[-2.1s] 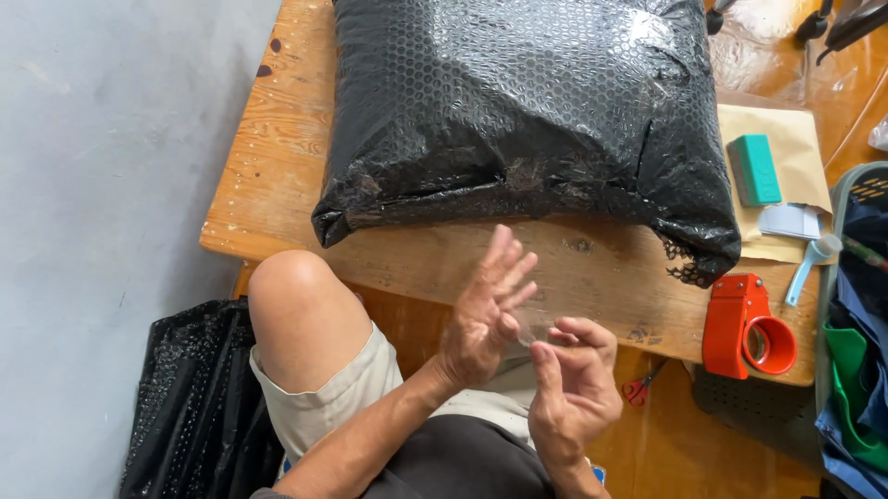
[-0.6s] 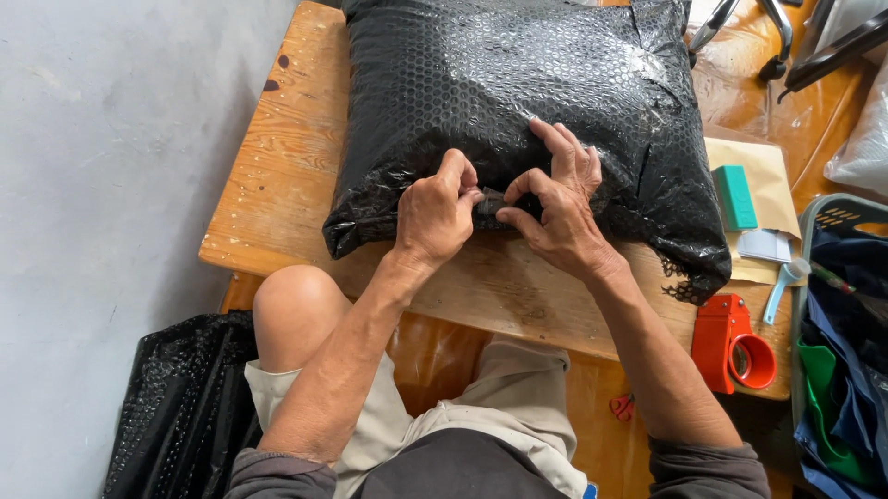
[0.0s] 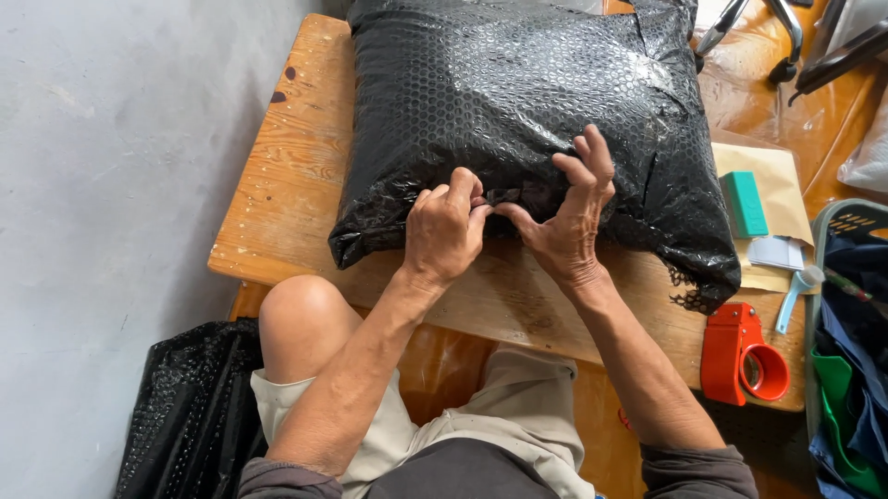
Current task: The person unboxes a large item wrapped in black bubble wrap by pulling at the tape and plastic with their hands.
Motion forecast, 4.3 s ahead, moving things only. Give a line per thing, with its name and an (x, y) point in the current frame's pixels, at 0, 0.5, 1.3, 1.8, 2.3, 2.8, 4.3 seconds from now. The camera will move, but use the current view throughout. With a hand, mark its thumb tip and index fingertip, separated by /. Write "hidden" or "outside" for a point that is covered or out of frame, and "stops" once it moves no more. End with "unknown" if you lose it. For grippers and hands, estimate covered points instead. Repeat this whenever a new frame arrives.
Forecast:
left hand: (490, 212)/(478, 195) (484, 202)/(458, 156) (487, 190)/(443, 160) (486, 189)/(443, 162) (488, 187)/(442, 163) (491, 200)/(443, 164) (436, 230)/(416, 211)
right hand: (489, 204)/(550, 155) (488, 202)/(550, 140) (487, 203)/(545, 151) (486, 208)/(537, 149) (503, 224)/(536, 148) (506, 196)/(533, 147) (502, 230)/(558, 185)

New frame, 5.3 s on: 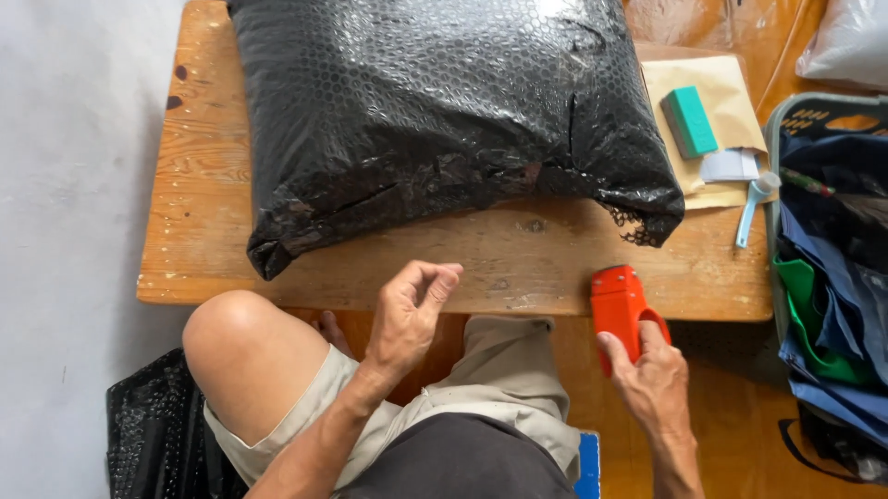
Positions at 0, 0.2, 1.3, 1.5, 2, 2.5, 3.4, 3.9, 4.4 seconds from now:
red tape dispenser: (624, 316) (527, 347) (497, 373) (494, 375) (484, 373) (483, 367) (481, 369) (510, 357) (685, 297)
strip of clear tape: hidden hidden hidden hidden hidden (459, 313) (451, 307) (486, 307) (528, 308)
left hand: (454, 280)/(458, 279) (460, 287)/(491, 297) (471, 321)/(476, 292) (462, 305)/(462, 286) (461, 313)/(461, 287) (455, 306)/(454, 284) (446, 284)/(449, 259) (529, 363)/(541, 353) (498, 293)/(493, 259)
right hand: (608, 339)/(628, 337) (532, 377)/(531, 357) (502, 408)/(502, 380) (501, 411)/(499, 383) (495, 410)/(492, 384) (477, 420)/(482, 377) (478, 413)/(480, 379) (495, 388)/(510, 382) (647, 302)/(680, 317)

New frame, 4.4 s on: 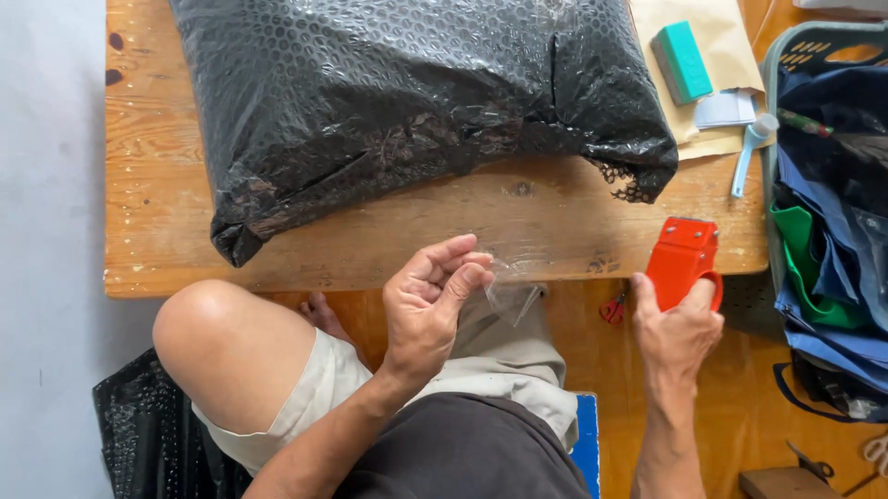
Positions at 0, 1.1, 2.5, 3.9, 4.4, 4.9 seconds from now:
red tape dispenser: (681, 268) (697, 246) stops
strip of clear tape: (511, 292) (321, 206) (296, 193) (286, 191) stops
left hand: (477, 278)/(472, 242) (313, 207)/(273, 161) (304, 193)/(259, 196) (303, 176)/(217, 156) (296, 174)/(222, 160) (291, 172)/(223, 162)
right hand: (643, 274)/(677, 288) (356, 216)/(364, 187) (319, 170)/(320, 161) (314, 172)/(333, 83) (314, 173)/(330, 90) (336, 191)/(330, 91)

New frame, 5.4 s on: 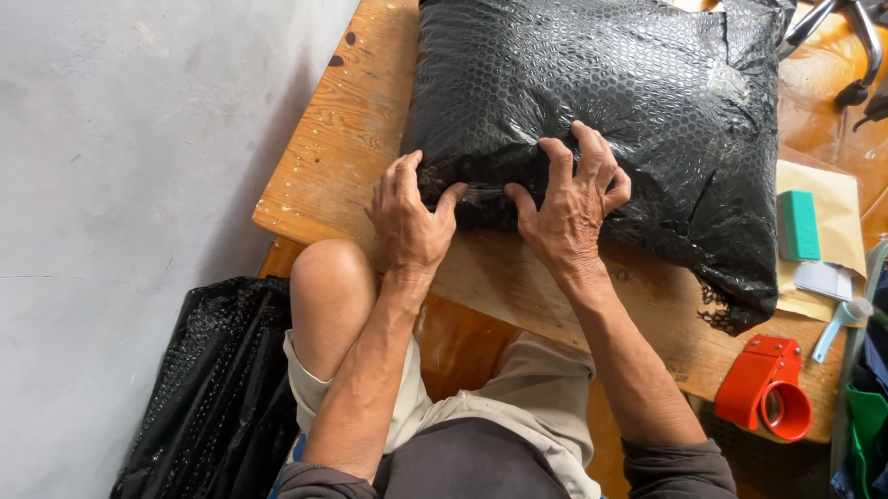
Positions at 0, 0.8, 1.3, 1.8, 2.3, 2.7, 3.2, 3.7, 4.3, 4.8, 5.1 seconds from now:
black bubble-wrapped package: (594, 119) (594, 119) (589, 129) (578, 134) (604, 128) (583, 129) (590, 131) (588, 131) (581, 131) (568, 129) (571, 131)
left hand: (471, 188)/(422, 152) (458, 199)/(420, 155) (501, 198)/(462, 103) (428, 188)/(395, 78) (625, 272)/(642, 255) (651, 281)/(650, 282) (670, 304)/(663, 305) (661, 301)/(645, 306) (650, 295)/(638, 300) (656, 312)/(646, 315) (663, 316)/(648, 317)
right hand: (508, 191)/(543, 142) (494, 200)/(538, 141) (768, 203)/(776, 192) (675, 263)/(694, 238) (675, 285)/(711, 267) (639, 335)/(685, 343) (677, 342)/(710, 342) (649, 287)/(709, 269) (693, 302)/(713, 287) (667, 317)/(687, 319) (655, 316)/(668, 315)

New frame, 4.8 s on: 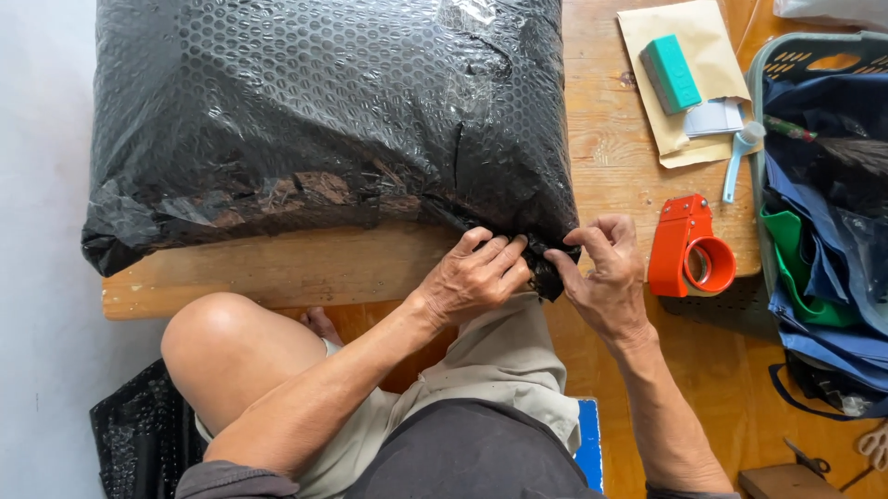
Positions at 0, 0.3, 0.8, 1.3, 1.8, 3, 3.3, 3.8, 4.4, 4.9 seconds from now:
left hand: (520, 259)/(517, 261) (525, 262)/(519, 263) (521, 260)/(517, 264) (525, 261)/(516, 269) (521, 265)/(521, 267) (529, 267)/(517, 266) (529, 269)/(522, 269) (525, 256)/(521, 257) (538, 254)/(529, 251) (537, 222)/(531, 233)
right hand: (549, 247)/(568, 241) (535, 251)/(546, 247) (533, 228)/(547, 231) (555, 243)/(535, 247) (532, 229)/(550, 226) (531, 247)/(571, 188) (527, 235)/(571, 194) (537, 245)/(582, 202) (529, 236)/(578, 200) (535, 232)/(546, 235)

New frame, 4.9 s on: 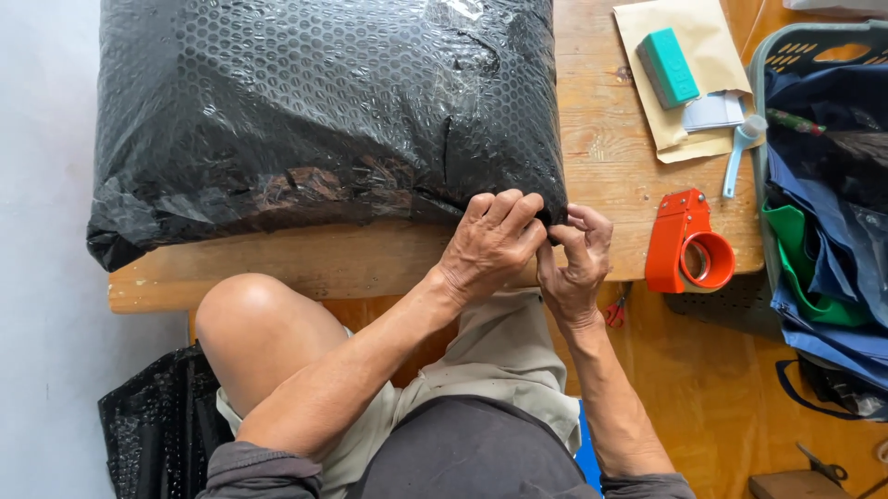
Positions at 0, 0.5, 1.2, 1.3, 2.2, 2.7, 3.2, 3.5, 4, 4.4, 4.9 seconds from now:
black bubble-wrapped package: (329, 100) (335, 103) (325, 112) (324, 114) (332, 108) (350, 126) stops
red tape dispenser: (687, 244) (687, 244) (687, 244) (687, 244) (687, 244) (697, 234) (598, 338) (540, 351) (533, 354) (527, 351) (525, 350)
left hand: (536, 216)/(530, 227) (541, 199)/(545, 208) (516, 218)/(489, 190) (519, 224)/(488, 191) (138, 132)/(113, 135) (460, 225)/(433, 181) (507, 284)/(532, 293) (499, 280)/(536, 300) (526, 312)/(527, 297) (511, 290)/(518, 298) (511, 299)/(514, 286)
right hand: (536, 227)/(547, 230) (546, 211)/(551, 206) (507, 223)/(548, 215) (515, 215)/(549, 217) (521, 210)/(548, 216) (648, 251)/(694, 258) (587, 362)/(587, 336) (539, 380)/(533, 348) (525, 397)/(524, 357) (511, 390)/(521, 349) (508, 388)/(516, 353)

